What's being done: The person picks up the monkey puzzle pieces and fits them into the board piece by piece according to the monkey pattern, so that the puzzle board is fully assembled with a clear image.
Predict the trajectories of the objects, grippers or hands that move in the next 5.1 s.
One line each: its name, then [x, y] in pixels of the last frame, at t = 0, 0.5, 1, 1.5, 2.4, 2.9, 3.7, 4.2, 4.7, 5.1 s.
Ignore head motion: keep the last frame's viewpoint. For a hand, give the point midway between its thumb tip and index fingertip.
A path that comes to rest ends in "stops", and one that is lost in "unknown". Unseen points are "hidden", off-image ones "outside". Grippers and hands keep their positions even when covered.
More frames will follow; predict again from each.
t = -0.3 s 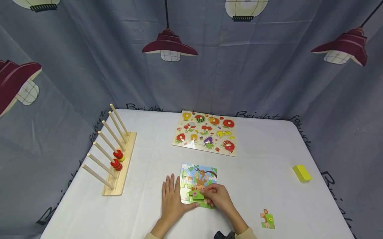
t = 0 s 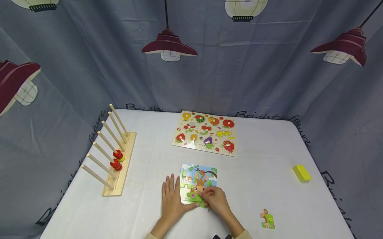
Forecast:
right hand: [205, 196] [205, 198] [204, 197] [204, 198] [209, 196] [243, 200] [282, 216] [273, 216] [270, 216] [270, 216]

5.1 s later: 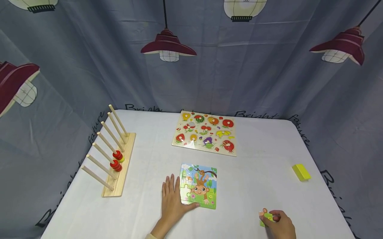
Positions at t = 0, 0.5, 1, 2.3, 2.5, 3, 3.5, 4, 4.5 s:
green puzzle piece with monkey ear and arm: [266, 218] [264, 217] [249, 205] [210, 195] stops
right hand: [270, 216] [268, 214] [258, 202] [218, 192] [217, 194] [215, 194] [215, 196] [209, 208] [209, 209]

